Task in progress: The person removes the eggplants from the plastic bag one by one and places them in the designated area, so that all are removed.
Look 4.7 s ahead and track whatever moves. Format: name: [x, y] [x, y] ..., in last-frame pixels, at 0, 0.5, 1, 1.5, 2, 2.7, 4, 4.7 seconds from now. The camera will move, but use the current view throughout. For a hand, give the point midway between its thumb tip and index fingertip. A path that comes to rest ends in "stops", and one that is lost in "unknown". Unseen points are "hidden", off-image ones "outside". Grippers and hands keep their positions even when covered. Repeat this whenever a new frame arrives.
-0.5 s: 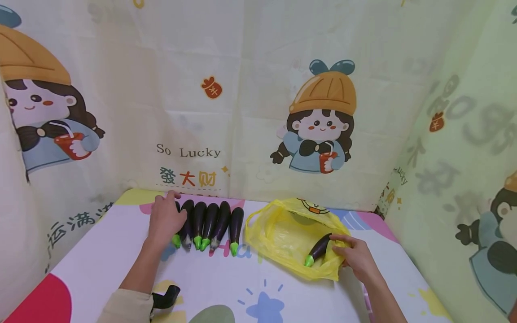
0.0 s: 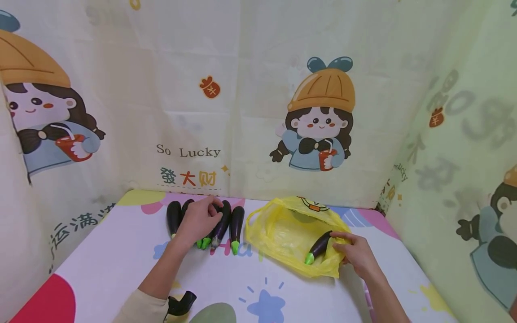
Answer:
dark purple eggplant with green stem: [319, 247] [319, 247] [319, 247] [319, 247] [319, 247] [322, 246] [299, 227] [289, 228]
left hand: [219, 212] [260, 226] [291, 241] [307, 245] [322, 246] [327, 248] [302, 226] [292, 230]

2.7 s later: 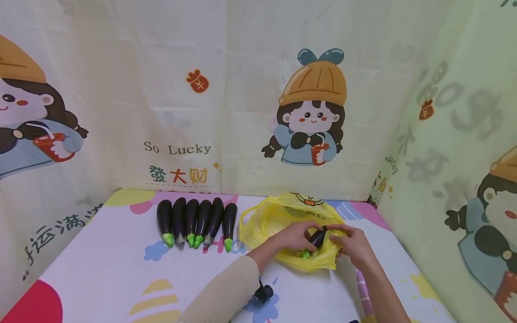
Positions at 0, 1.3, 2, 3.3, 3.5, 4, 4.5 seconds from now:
dark purple eggplant with green stem: [315, 240] [292, 223] [282, 225] [207, 218] [196, 217] [176, 216] [159, 214]
left hand: [321, 243] [295, 222] [285, 226] [204, 218] [192, 217] [172, 215] [153, 213]

